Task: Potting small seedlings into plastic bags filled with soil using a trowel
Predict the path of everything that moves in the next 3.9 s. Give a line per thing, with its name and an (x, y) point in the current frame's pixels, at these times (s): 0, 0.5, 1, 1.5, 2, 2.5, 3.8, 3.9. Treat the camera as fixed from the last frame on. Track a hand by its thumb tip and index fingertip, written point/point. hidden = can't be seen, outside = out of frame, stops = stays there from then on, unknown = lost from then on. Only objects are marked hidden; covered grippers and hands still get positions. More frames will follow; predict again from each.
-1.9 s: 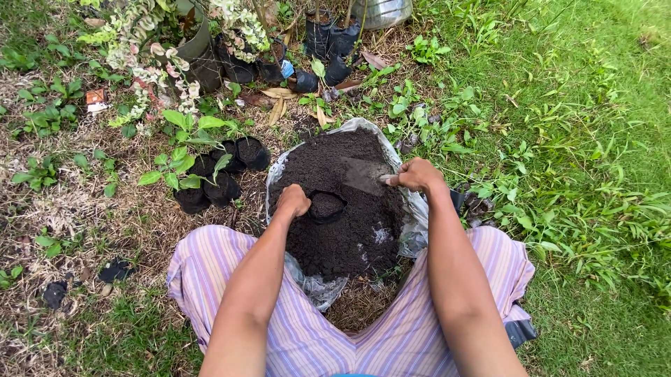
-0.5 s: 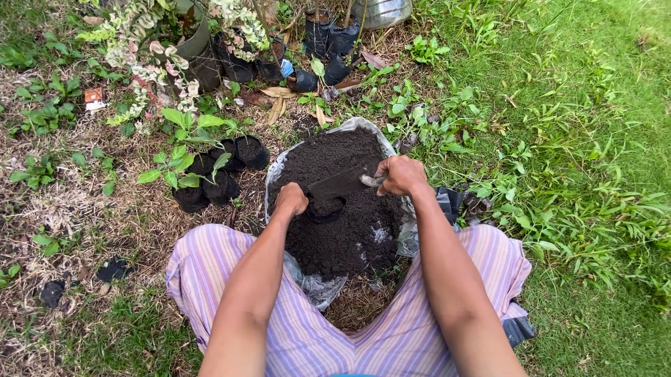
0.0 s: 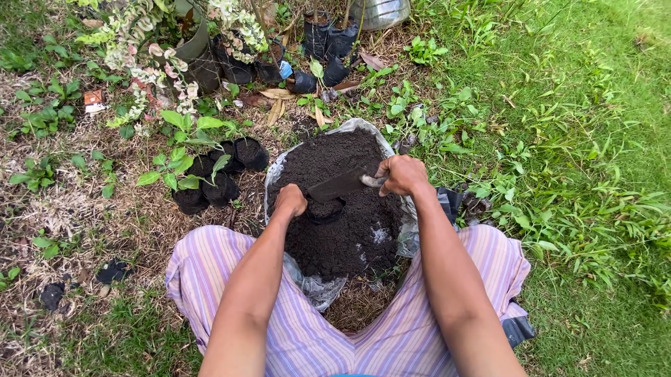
metal hand trowel: (347, 182) (347, 183) (350, 178) (373, 165) (369, 196) (372, 201) (378, 179) (379, 180)
right hand: (381, 195)/(378, 180) (382, 195)/(379, 180) (386, 189)/(383, 176) (386, 180)/(397, 170) (385, 203)/(389, 199) (388, 207)/(390, 204) (388, 201)/(391, 197) (387, 201)/(389, 199)

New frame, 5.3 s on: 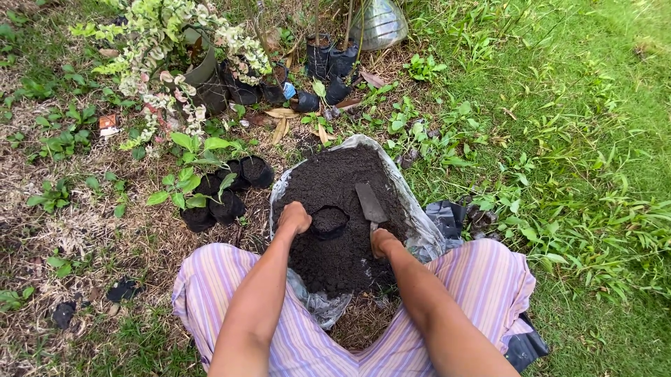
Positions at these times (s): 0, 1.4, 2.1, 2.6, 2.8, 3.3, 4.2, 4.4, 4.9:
left hand: (308, 218)/(301, 216) (304, 218)/(300, 215) (310, 211)/(301, 209) (309, 202)/(310, 205) (315, 204)/(312, 205) (317, 200)/(314, 205) (334, 191)/(329, 194) (342, 192)/(337, 195) (368, 186)/(360, 188)
right hand: (380, 253)/(382, 247) (342, 213)/(346, 215) (340, 199)/(350, 203) (345, 197)/(348, 197) (343, 198)/(351, 197) (347, 197)/(352, 191) (381, 169)/(387, 162) (395, 165)/(400, 161) (454, 176)/(458, 174)

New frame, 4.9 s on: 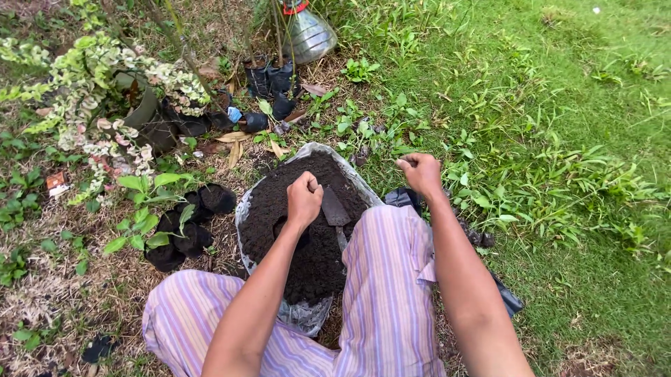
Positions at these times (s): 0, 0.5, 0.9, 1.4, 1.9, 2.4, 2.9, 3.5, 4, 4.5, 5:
small green seedling with root ball: hidden hidden hidden hidden hidden (472, 231) (474, 237) (485, 236) (478, 199) (448, 163) (377, 145)
left hand: (320, 188)/(311, 191) (370, 167)/(367, 158) (425, 183)/(423, 174) (451, 202)/(449, 195) (447, 227)/(443, 215) (445, 226)/(441, 214) (444, 225)/(438, 214) (442, 225)/(436, 214) (435, 213)/(427, 216) (411, 176)/(408, 176) (354, 186)/(353, 169)
right hand: (397, 162)/(402, 160) (439, 194)/(442, 198) (451, 216)/(454, 225) (458, 234)/(462, 233) (451, 236)/(470, 229) (449, 232)/(467, 229) (447, 236)/(460, 235) (457, 227)/(466, 229) (449, 198)/(454, 200) (418, 174)/(424, 169) (362, 173)/(362, 163)

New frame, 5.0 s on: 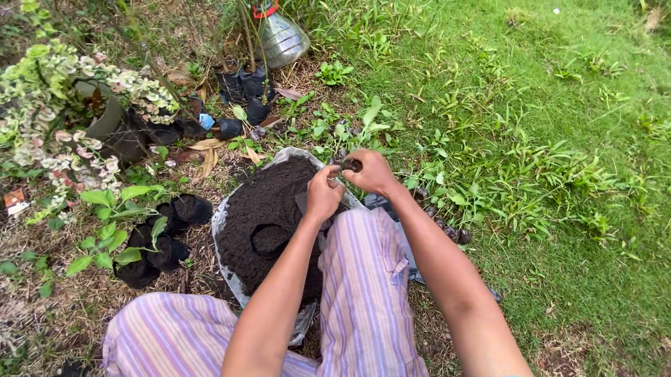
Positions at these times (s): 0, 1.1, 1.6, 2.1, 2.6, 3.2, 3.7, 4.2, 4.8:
small green seedling with root ball: (361, 143) (268, 173) (260, 191) (262, 208) (264, 214) (265, 215) (268, 216) stops
left hand: (340, 185)/(337, 169) (281, 202)/(274, 193) (260, 221)/(250, 213) (262, 228)/(259, 230) (261, 234)/(260, 233) stops
right hand: (347, 172)/(347, 162) (275, 201)/(274, 184) (268, 220)/(263, 202) (273, 235)/(268, 221) (278, 237)/(272, 225) stops

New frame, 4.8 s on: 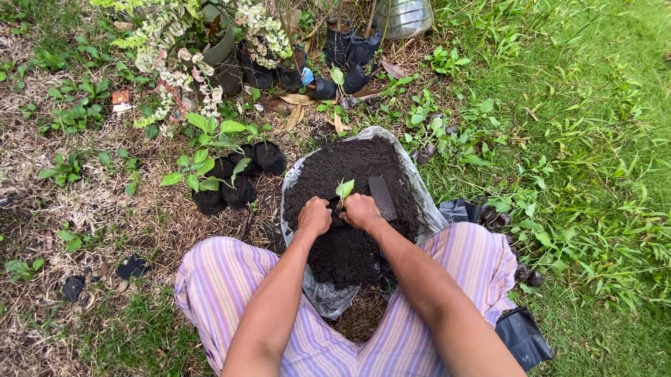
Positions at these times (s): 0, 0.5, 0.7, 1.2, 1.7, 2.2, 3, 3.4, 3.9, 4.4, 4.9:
metal hand trowel: (384, 205) (384, 205) (384, 205) (384, 205) (384, 205) (384, 205) (384, 205) (386, 207) (390, 206) (397, 208) (420, 224)
right hand: (342, 217)/(341, 208) (347, 214)/(350, 213) (348, 212)/(351, 213) (355, 214)/(347, 207) (353, 212)/(349, 201) (360, 196)/(367, 198) (375, 239)/(374, 229) (376, 251)/(375, 240) (380, 239)/(384, 227) (385, 225)/(401, 223) (408, 239)/(421, 236)

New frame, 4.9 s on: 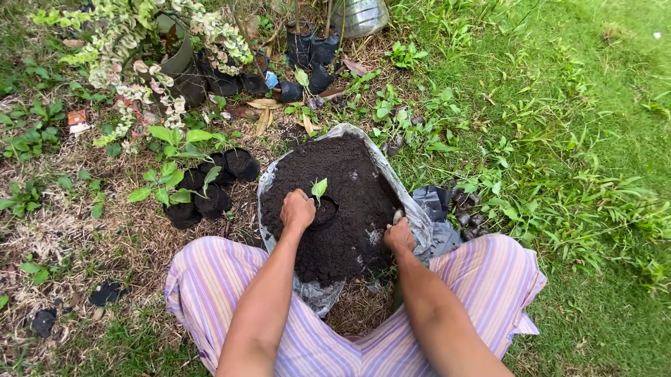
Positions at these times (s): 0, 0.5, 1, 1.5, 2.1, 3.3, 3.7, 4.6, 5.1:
metal hand trowel: (393, 201) (381, 215) (369, 207) (363, 209) (363, 191) (346, 179) (342, 180) (338, 180) (338, 174)
left hand: (312, 199)/(306, 198) (313, 201)/(307, 202) (309, 202)/(305, 205) (306, 202)/(303, 205) (305, 203)/(299, 204) (307, 207)/(312, 200) (306, 204)/(304, 200) (298, 206)/(295, 203) (297, 207)/(298, 201)
right hand: (389, 226)/(401, 222) (385, 246)/(387, 246) (367, 226)/(384, 227) (374, 221)/(388, 220) (376, 197)/(398, 200) (359, 193)/(371, 190) (358, 196)/(369, 191) (357, 200)/(364, 188) (357, 199)/(364, 185)

